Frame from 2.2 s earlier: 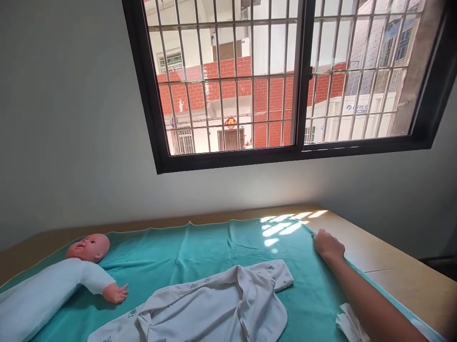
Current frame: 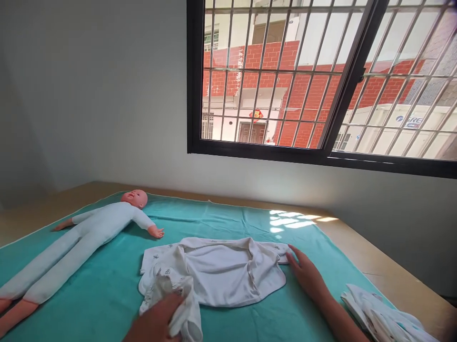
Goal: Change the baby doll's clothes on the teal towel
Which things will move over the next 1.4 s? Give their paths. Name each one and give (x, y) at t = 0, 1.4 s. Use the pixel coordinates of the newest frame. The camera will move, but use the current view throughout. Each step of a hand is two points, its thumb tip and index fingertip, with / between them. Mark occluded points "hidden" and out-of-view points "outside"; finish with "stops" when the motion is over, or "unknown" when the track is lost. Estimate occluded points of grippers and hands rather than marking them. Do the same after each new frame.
white baby garment with small prints: (218, 272) (239, 273)
right hand: (288, 253)/(287, 245) (256, 268)/(250, 267)

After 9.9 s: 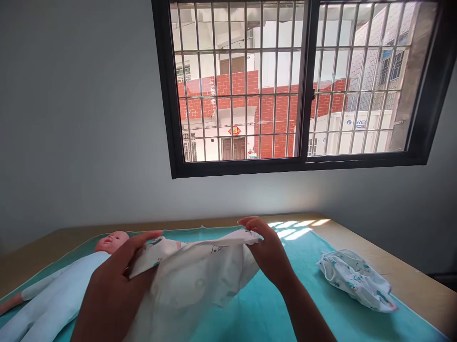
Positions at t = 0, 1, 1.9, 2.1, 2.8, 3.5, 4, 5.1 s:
white baby shirt with teal animal print: (196, 280) (213, 312) (209, 299) (211, 300) (213, 299) (216, 299) (211, 304) (213, 304)
right hand: (245, 237)/(245, 235) (244, 251)/(253, 263) (250, 255)/(252, 263) (253, 252)/(255, 261) (257, 260)/(257, 262) (270, 257)/(270, 257) (278, 315)/(267, 314) (285, 308)/(270, 310)

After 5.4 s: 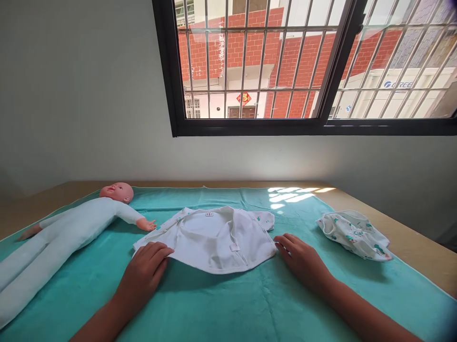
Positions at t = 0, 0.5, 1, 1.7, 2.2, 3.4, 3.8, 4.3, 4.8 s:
white baby shirt with teal animal print: (213, 240) (213, 242) (214, 242) (215, 249) (219, 246) (222, 245) (221, 248) (222, 251) (232, 251)
left hand: (165, 257)/(172, 255) (169, 261)/(172, 261) (175, 274)/(165, 286) (179, 278)/(164, 292) (188, 290)/(174, 290) (179, 269)/(161, 284) (183, 277)/(170, 285) (185, 277)/(172, 289) (192, 285)/(200, 264)
right hand: (278, 246)/(272, 244) (271, 245)/(269, 252) (285, 239)/(290, 259) (287, 256)/(307, 270) (225, 252)/(222, 248) (272, 276)/(259, 268) (278, 281)/(269, 283) (253, 267)/(246, 265) (213, 242)/(221, 226)

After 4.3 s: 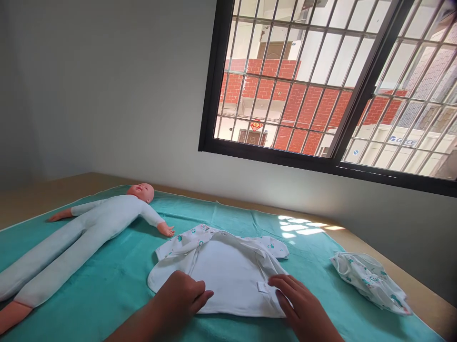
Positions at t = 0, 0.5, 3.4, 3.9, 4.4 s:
baby doll: (107, 219) (107, 219) (241, 259) (227, 255) (228, 254)
white baby shirt with teal animal print: (223, 273) (232, 275) (232, 275) (232, 275) (160, 260)
left hand: (210, 290)/(193, 301) (212, 300)/(219, 280) unknown
right hand: (277, 292)/(268, 290) (232, 260)/(237, 245) (294, 239)/(274, 231) (265, 238)/(255, 223) (229, 238)/(226, 229)

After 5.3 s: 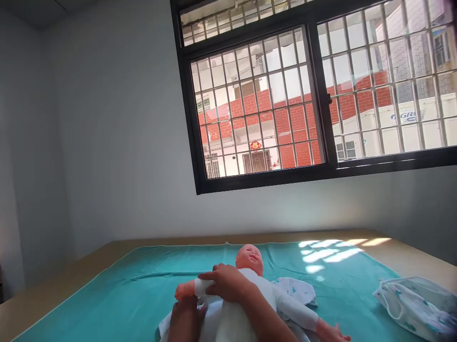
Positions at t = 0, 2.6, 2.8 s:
baby doll: (243, 306) (220, 312) (220, 315)
right hand: (205, 293)/(197, 279) (239, 293)/(233, 258) (239, 296)/(229, 266)

